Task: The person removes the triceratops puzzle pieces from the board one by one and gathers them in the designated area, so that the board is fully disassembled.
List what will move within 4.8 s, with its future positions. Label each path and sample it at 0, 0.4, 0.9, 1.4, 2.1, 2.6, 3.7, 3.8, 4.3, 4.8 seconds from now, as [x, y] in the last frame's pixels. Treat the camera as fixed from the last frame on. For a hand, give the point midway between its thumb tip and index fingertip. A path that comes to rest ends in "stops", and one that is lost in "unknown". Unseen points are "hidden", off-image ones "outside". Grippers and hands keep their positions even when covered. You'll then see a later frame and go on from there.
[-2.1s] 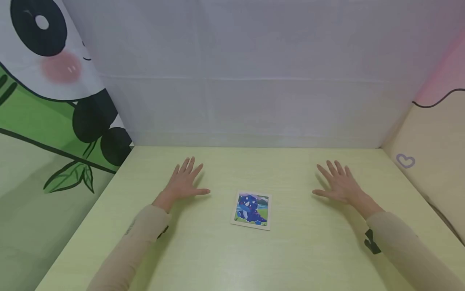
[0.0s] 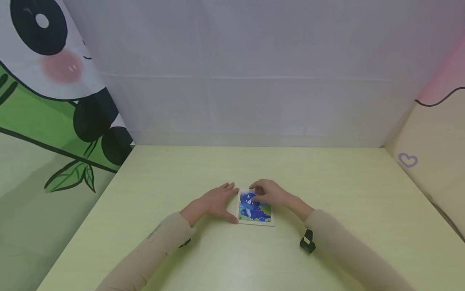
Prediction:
blue and pink corner puzzle piece: [246, 197] [246, 197] [246, 197] [246, 197] [245, 197] [244, 196] [252, 193] [256, 191] [282, 190] [290, 192]
right hand: [244, 193] [240, 196] [239, 197] [239, 196] [238, 196] [240, 197] [248, 192] [252, 191] [278, 189] [287, 191]

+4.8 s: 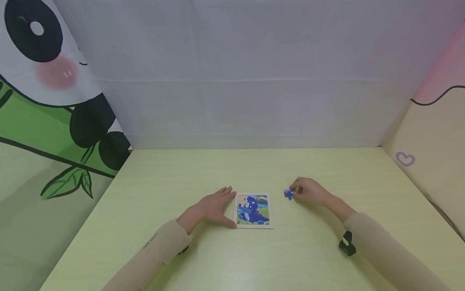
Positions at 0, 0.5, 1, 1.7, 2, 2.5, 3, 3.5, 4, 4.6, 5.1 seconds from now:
blue edge puzzle piece: [252, 200] [252, 200] [252, 200] [252, 200] [252, 200] [252, 200] [252, 200] [251, 199] [251, 199] [252, 199] [262, 197]
right hand: [285, 192] [287, 193] [287, 194] [262, 193] [251, 197] [248, 199] [248, 199] [248, 199] [248, 199] [248, 199] [258, 196]

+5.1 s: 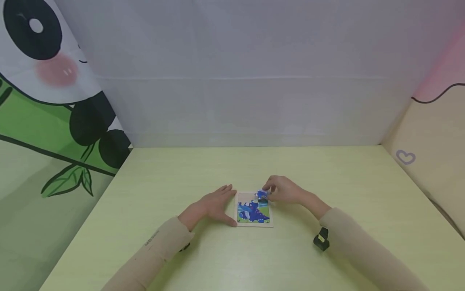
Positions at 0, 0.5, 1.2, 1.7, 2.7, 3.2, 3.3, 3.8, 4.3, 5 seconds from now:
blue edge puzzle piece: [262, 195] [289, 188] [305, 191] stops
right hand: [258, 194] [286, 187] [301, 190] [301, 191] [275, 188] [257, 197] stops

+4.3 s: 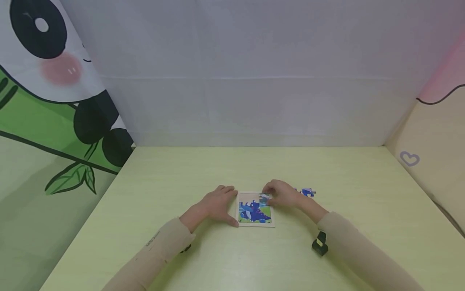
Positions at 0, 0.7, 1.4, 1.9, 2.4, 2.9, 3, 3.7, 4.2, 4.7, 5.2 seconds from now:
teal and green corner puzzle piece: [264, 199] [263, 198] [265, 198] [283, 192] [312, 189] [322, 192] stops
right hand: [258, 198] [258, 197] [259, 197] [279, 191] [307, 189] [317, 192] [316, 192] [317, 191] [303, 188] [263, 195] [242, 205]

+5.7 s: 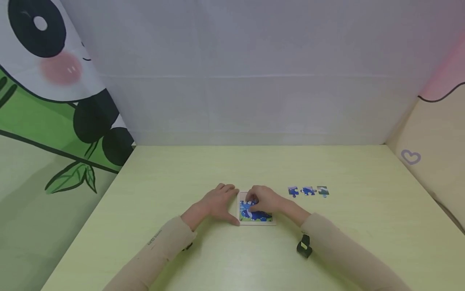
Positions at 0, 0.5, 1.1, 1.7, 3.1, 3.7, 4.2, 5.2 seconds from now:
light blue edge puzzle piece: [246, 206] [246, 206] [246, 206] [249, 204] [297, 205] stops
right hand: [241, 205] [239, 205] [239, 206] [244, 204] [293, 204] [293, 203] [284, 201] [249, 204]

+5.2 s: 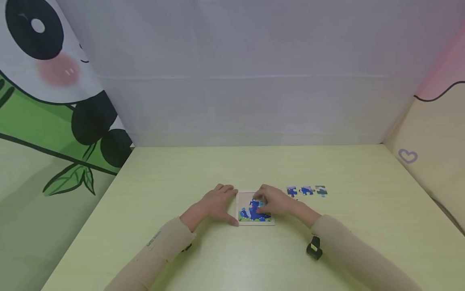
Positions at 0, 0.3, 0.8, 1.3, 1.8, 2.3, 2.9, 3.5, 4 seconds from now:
dark blue center puzzle piece: [254, 206] [254, 206] [254, 206] [255, 204] [267, 200] [297, 199] [312, 204] stops
right hand: [248, 204] [248, 204] [248, 203] [248, 203] [262, 198] [293, 198] [306, 202] [305, 201] [301, 198]

